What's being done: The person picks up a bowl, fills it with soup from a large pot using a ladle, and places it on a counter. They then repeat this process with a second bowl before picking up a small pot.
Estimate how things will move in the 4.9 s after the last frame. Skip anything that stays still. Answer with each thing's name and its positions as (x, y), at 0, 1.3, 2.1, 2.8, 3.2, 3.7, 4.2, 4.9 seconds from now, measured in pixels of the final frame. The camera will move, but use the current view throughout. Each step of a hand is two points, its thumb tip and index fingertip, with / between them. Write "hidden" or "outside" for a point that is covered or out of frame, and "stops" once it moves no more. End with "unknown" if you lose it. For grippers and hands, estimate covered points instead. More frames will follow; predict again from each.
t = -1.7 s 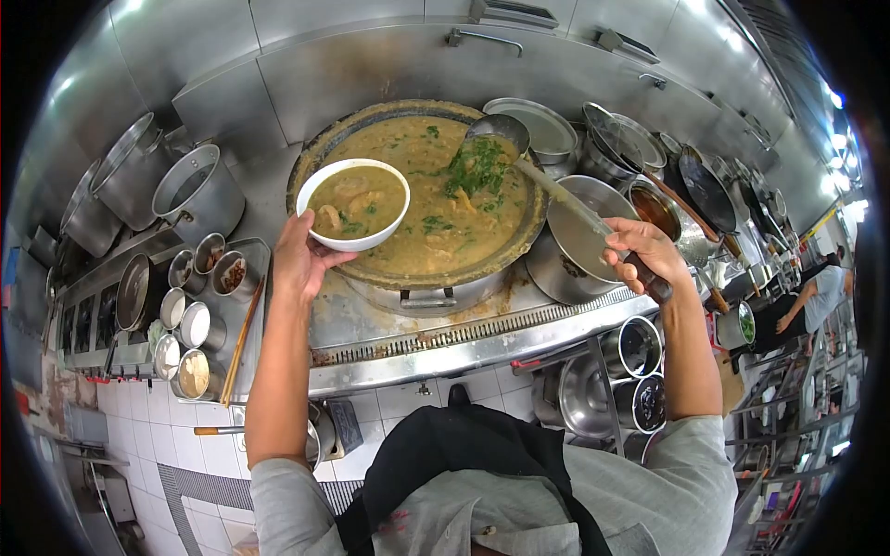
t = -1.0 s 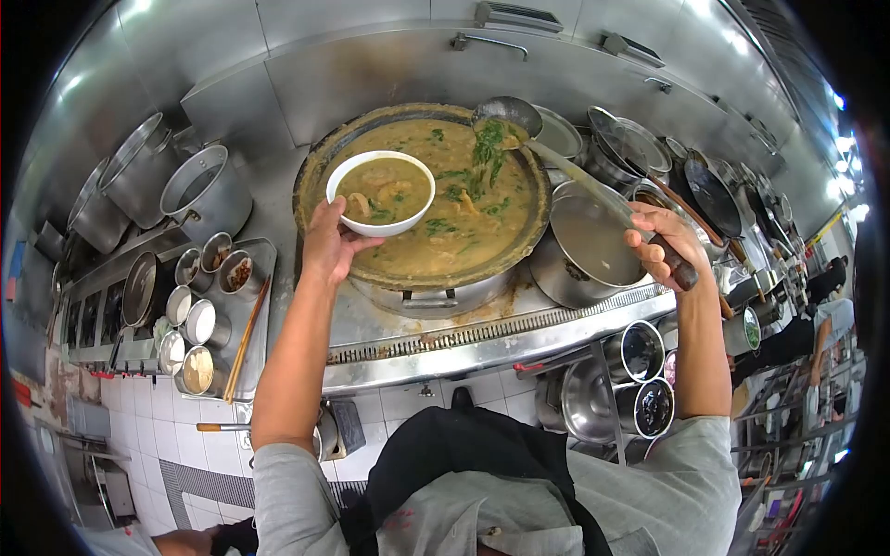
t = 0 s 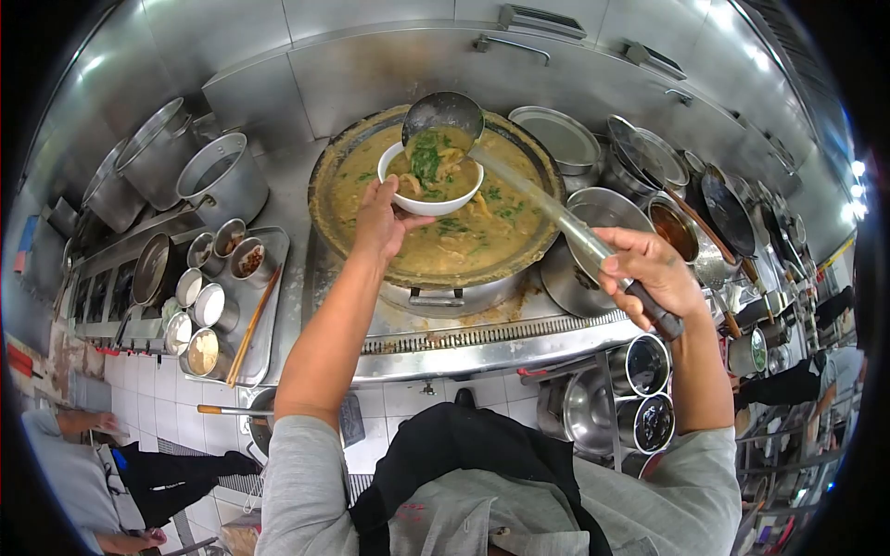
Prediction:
white soup bowl: (431, 178) (359, 204) (280, 323) (249, 388) (249, 378) (320, 379) (491, 505) outside
long-handled metal ladle: (535, 195) (536, 182) (511, 214) (354, 351) (352, 333) (397, 400) (374, 367) (374, 367)
left hand: (394, 177)/(400, 178) (310, 217)/(323, 214) (242, 347)/(251, 328) (219, 418)/(225, 398) (215, 399)/(224, 379) (272, 382)/(288, 361) (452, 500)/(474, 475) outside
right hand: (610, 261)/(585, 238) (577, 259)/(575, 232) (546, 285)/(546, 249) (438, 419)/(426, 378) (398, 389)/(390, 361) (398, 408)/(419, 375) (482, 554)/(502, 547) outside

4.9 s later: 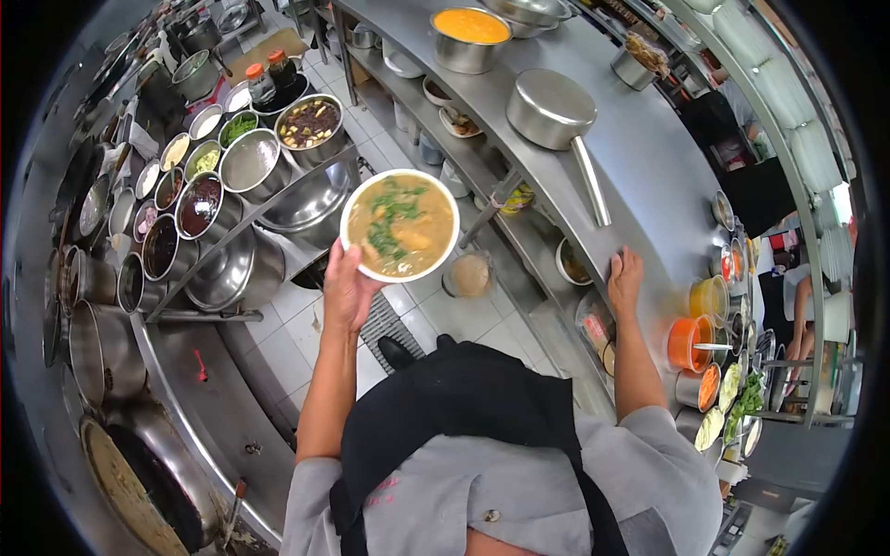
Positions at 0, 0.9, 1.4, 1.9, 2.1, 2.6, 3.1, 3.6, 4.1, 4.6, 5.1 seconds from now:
white soup bowl: (399, 225) (409, 101) (401, 78) (391, 52) (394, 65) (428, 93) (515, 79) (515, 85) (497, 112) (514, 99) (525, 89)
small steel saucepan: (552, 111) (552, 111) (552, 111) (552, 111) (552, 111) (552, 111) (552, 111) (563, 118) (639, 141) (679, 137) (496, 141)
left hand: (358, 247)/(360, 227) (366, 106)/(370, 99) (364, 79)/(369, 77) (352, 54)/(359, 54) (357, 64)/(360, 64) (394, 80)/(400, 80) (478, 48)/(486, 53) (480, 58)/(487, 61) (467, 99)/(468, 97) (496, 96)/(481, 94) (378, 221)/(378, 230)
right hand: (619, 255)/(624, 245) (619, 258)/(625, 252) (645, 229)/(647, 227) (592, 155)/(584, 150) (499, 131)/(489, 130) (468, 104)/(454, 108) (553, 94)/(538, 93) (585, 192)/(598, 190) (612, 206)/(617, 216) (621, 200)/(622, 196) (540, 237)/(541, 225)

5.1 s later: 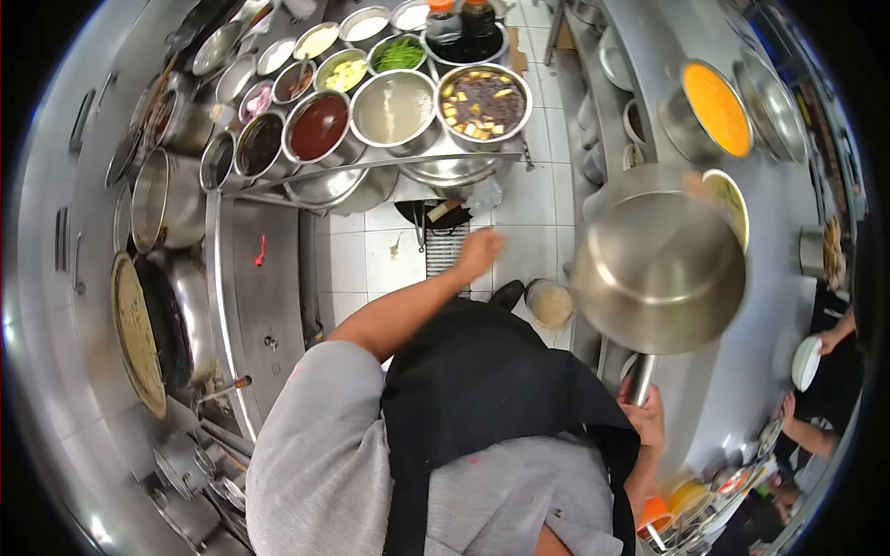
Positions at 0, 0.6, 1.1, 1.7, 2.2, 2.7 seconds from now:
small steel saucepan: (659, 264) (492, 291) (489, 293) (504, 294) (510, 301) (512, 287)
large round steel lid: (327, 185) (327, 185) (323, 188) (390, 178) (456, 169) (446, 172)
left hand: (501, 241)/(496, 248) (330, 172)/(320, 166) (308, 170)/(302, 170) (403, 148)/(398, 147) (450, 132)/(445, 127) (412, 159)/(406, 153)
right hand: (614, 405)/(627, 389) (490, 383)/(499, 385) (479, 382)/(490, 380) (510, 377)/(518, 371) (514, 380)/(523, 374) (519, 367)/(526, 360)

